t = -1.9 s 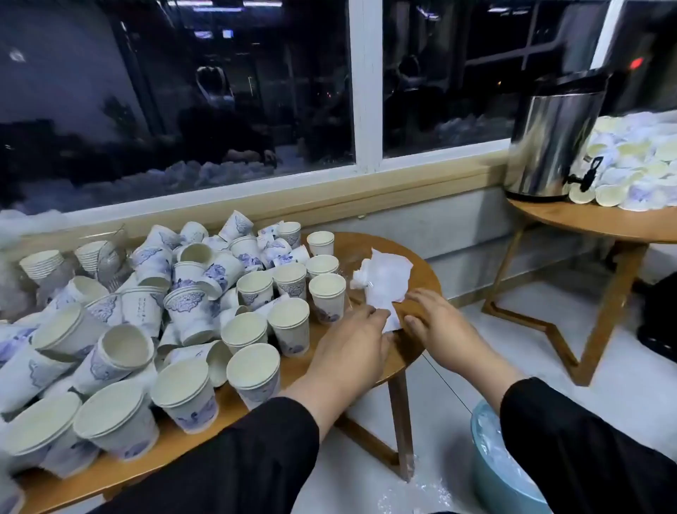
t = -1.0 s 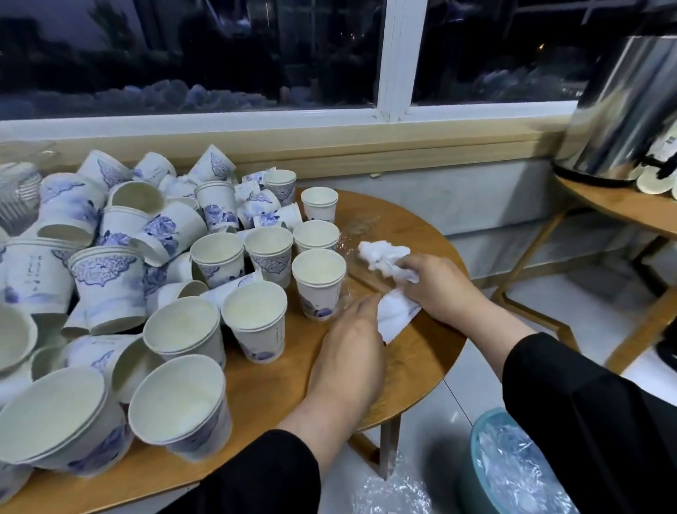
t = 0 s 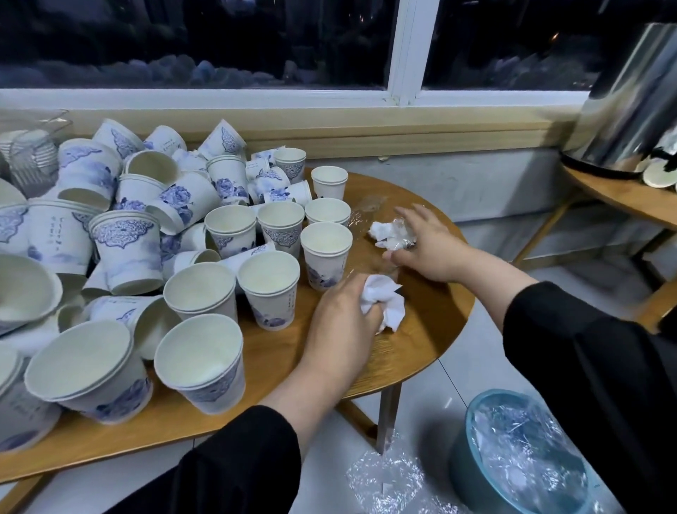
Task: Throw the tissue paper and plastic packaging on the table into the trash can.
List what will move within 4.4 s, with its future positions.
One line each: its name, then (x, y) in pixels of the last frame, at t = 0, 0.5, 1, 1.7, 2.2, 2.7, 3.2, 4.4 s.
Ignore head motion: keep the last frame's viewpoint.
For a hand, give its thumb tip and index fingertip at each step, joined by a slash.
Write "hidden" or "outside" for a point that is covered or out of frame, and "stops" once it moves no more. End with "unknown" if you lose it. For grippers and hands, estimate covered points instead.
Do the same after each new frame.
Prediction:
white tissue sheet: (383, 300) (381, 296) (384, 295) (378, 308) (377, 316) (377, 310) (387, 298) (504, 303)
small crumpled tissue: (388, 234) (374, 229) hidden hidden hidden hidden hidden hidden
clear plastic packaging: (370, 217) (365, 226) (396, 254) (399, 279) (398, 288) (395, 278) (425, 268) (569, 293)
left hand: (376, 302)/(378, 285) (379, 297)/(378, 275) (380, 302)/(373, 264) (369, 316)/(363, 297) (368, 321)/(348, 262) (363, 308)/(366, 292) (384, 286)/(388, 294) (470, 317)/(492, 319)
right hand: (385, 255)/(396, 205) (363, 242)/(356, 204) (391, 270)/(395, 274) (387, 312)/(392, 311) (391, 314)/(386, 311) (381, 308)/(372, 294) (398, 292)/(389, 274) (500, 307)/(510, 294)

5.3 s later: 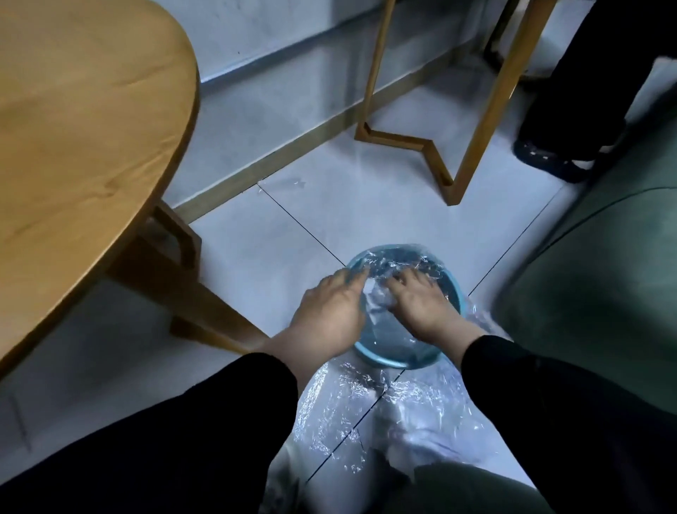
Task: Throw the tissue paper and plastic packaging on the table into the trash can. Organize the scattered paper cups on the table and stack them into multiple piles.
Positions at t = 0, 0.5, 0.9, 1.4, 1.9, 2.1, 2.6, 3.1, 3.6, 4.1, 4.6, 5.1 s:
white tissue sheet: (378, 297) (378, 302) (373, 308) (389, 361) hidden hidden hidden hidden hidden hidden hidden hidden
clear plastic packaging: (394, 267) (393, 287) (388, 301) (403, 320) hidden hidden hidden hidden hidden hidden hidden hidden
left hand: (357, 309)/(366, 264) (358, 319)/(376, 286) (353, 306)/(360, 276) (332, 192)/(354, 152) unknown
right hand: (392, 304)/(385, 279) (390, 326)/(408, 309) (391, 325)/(386, 305) (391, 188)/(375, 182) unknown

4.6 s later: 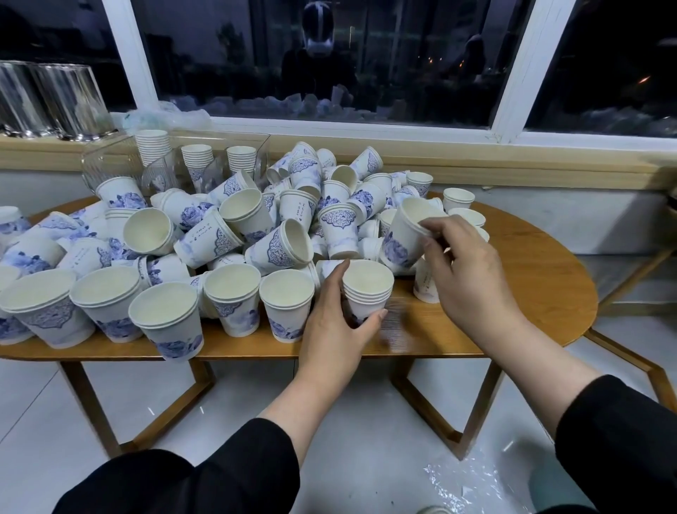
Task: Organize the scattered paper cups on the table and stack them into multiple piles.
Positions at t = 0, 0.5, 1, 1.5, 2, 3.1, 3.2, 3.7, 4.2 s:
blue-patterned paper cup: (366, 308) (384, 306) (393, 310) (378, 312) (365, 307) (368, 306) (373, 305) (378, 303) (379, 303)
blue-patterned paper cup: (409, 233) (386, 270) (396, 276) hidden hidden hidden hidden hidden hidden
blue-patterned paper cup: (426, 282) (429, 272) (449, 242) (379, 269) (372, 268) hidden hidden hidden hidden
blue-patterned paper cup: (340, 229) (340, 229) (340, 229) (340, 229) (336, 232) (372, 256) (376, 257) (380, 256) (383, 254)
blue-patterned paper cup: hidden hidden (422, 254) (422, 254) (422, 254) (422, 254) (422, 254) (424, 254) (447, 192)
left hand: (382, 312)/(349, 260) (404, 310)/(358, 245) (413, 316)/(372, 259) (400, 319)/(362, 264) (385, 310)/(349, 269) (386, 309)/(349, 268) (392, 307)/(356, 270) (398, 303)/(361, 275) (398, 304)/(363, 274)
right hand: (429, 238)/(421, 225) (442, 246)/(430, 233) (479, 236)/(473, 231) (412, 283)/(392, 269) (352, 211)/(339, 193) (435, 221)/(416, 214) (453, 241)/(441, 238) (425, 262)/(427, 261) (473, 212)/(467, 212)

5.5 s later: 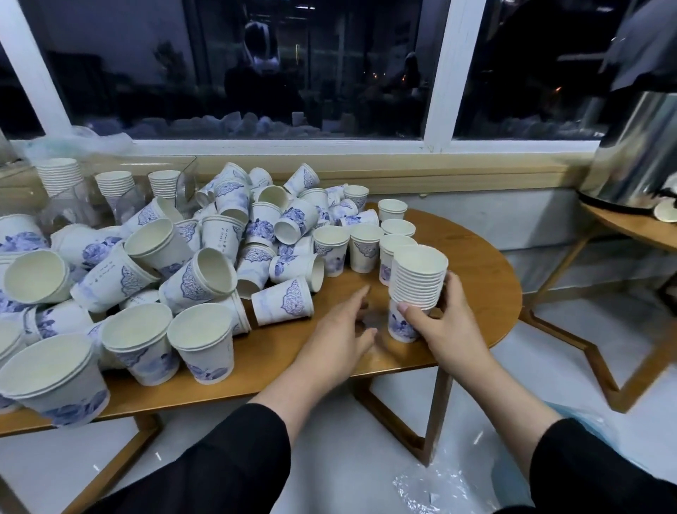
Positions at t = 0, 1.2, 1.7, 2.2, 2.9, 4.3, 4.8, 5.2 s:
blue-patterned paper cup: (407, 320) (426, 289) (423, 285) (419, 283) (421, 282) (435, 258) (432, 254) (432, 254)
blue-patterned paper cup: (420, 262) (447, 228) hidden hidden hidden hidden hidden hidden
blue-patterned paper cup: (395, 255) (449, 194) (437, 223) (433, 224) (435, 223) hidden hidden hidden
blue-patterned paper cup: (365, 248) hidden hidden (375, 244) (440, 166) (448, 203) (450, 202) hidden
blue-patterned paper cup: (398, 229) (398, 229) (398, 229) (398, 229) (398, 229) (398, 229) (394, 238) (426, 181)
left hand: (375, 330)/(368, 282) (444, 193)/(430, 195) (431, 188)/(417, 185) (363, 245)/(363, 239) (440, 155)/(423, 166) (383, 259)/(382, 248) (363, 269)/(373, 267) (362, 272)/(376, 267)
right hand: (397, 305)/(425, 267) (421, 271)/(446, 238) (418, 274)/(446, 238) (414, 276)/(441, 236) (414, 275)/(442, 236) (435, 249)/(466, 228) (401, 241)/(403, 239) (439, 193)/(439, 191)

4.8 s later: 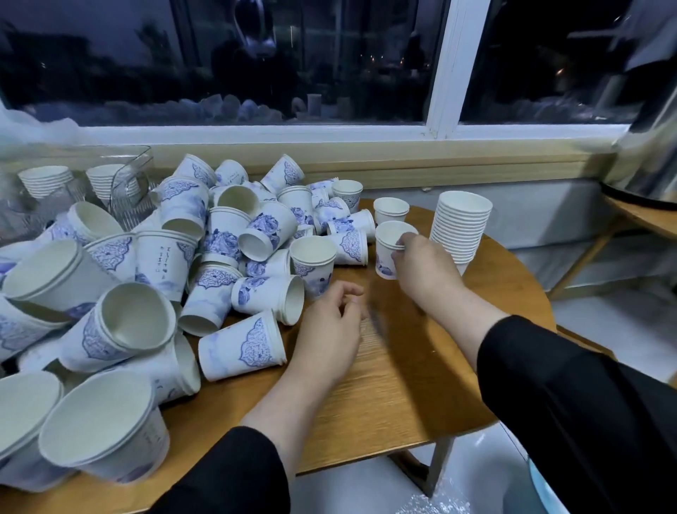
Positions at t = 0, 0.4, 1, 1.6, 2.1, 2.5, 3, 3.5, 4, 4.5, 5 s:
blue-patterned paper cup: (392, 248) (438, 180) (465, 195) stops
blue-patterned paper cup: (242, 347) (242, 347) (242, 347) (266, 334) (283, 347) (287, 341) (269, 340) (270, 337) (262, 326) stops
blue-patterned paper cup: (269, 297) (269, 297) (269, 297) (271, 291) (327, 293) (305, 303) (279, 303) (283, 300) hidden hidden hidden
blue-patterned paper cup: (313, 264) (313, 264) (313, 264) (313, 264) (313, 264) (313, 264) (305, 263) (275, 253) (261, 288) (263, 286) hidden
blue-patterned paper cup: (268, 230) (268, 230) (268, 230) (268, 230) (268, 230) (268, 230) (268, 230) (268, 230) (268, 230) (269, 228) (254, 274)
left hand: (352, 295)/(365, 293) (351, 299)/(369, 293) (341, 340)/(355, 328) (265, 387)/(255, 316) (287, 379)/(258, 310) (302, 366)/(272, 306) (293, 349)/(250, 299) (293, 342)/(255, 292) (283, 331)/(233, 283) (286, 328)/(237, 280) (286, 330)/(242, 283)
right hand: (402, 253)/(404, 249) (458, 201)/(458, 196) (430, 221)/(427, 219) (276, 307)/(276, 310) (353, 300)/(347, 308) (322, 311)/(312, 311) (317, 271)/(309, 252) (307, 240)/(303, 231) (294, 228)/(297, 207) (296, 217)/(291, 203) (281, 261)/(265, 249)

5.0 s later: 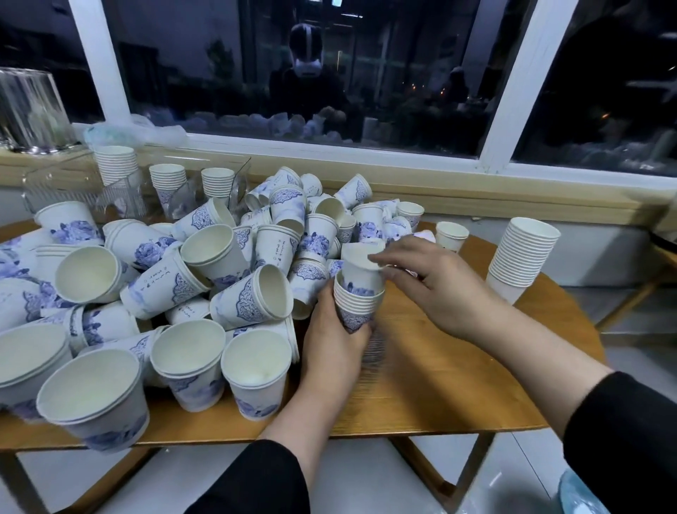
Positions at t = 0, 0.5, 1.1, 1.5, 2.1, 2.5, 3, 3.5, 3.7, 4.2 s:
blue-patterned paper cup: (354, 318) (359, 318) (362, 318) (348, 314) (350, 314) (353, 315) (353, 314) (354, 316) (358, 316) (377, 322)
blue-patterned paper cup: hidden (409, 266) (402, 226) (347, 270) (352, 270) (359, 271) hidden hidden hidden hidden
blue-patterned paper cup: hidden (338, 268) (338, 268) (355, 275) (383, 286) (391, 222) (359, 262) (363, 263) (366, 264) hidden
blue-patterned paper cup: hidden (362, 252) (362, 252) (362, 252) (362, 252) (378, 244) (397, 235) (415, 226) (396, 213) (382, 265)
left hand: (373, 321)/(339, 278) (378, 321)/(340, 275) (380, 321)/(346, 274) (367, 316)/(322, 278) (367, 316)/(326, 271) (367, 319)/(335, 271) (369, 318)/(334, 274) (369, 318)/(335, 273) (371, 319)/(338, 271) (396, 326)/(364, 279)
right hand: (389, 262)/(374, 252) (424, 276)/(436, 264) (426, 231)/(421, 215) (416, 267)/(403, 265) (393, 288)/(390, 281) (420, 227)/(418, 204) (388, 280)/(374, 270) (444, 217)/(451, 196) (428, 209)/(420, 190) (507, 296)/(522, 280)

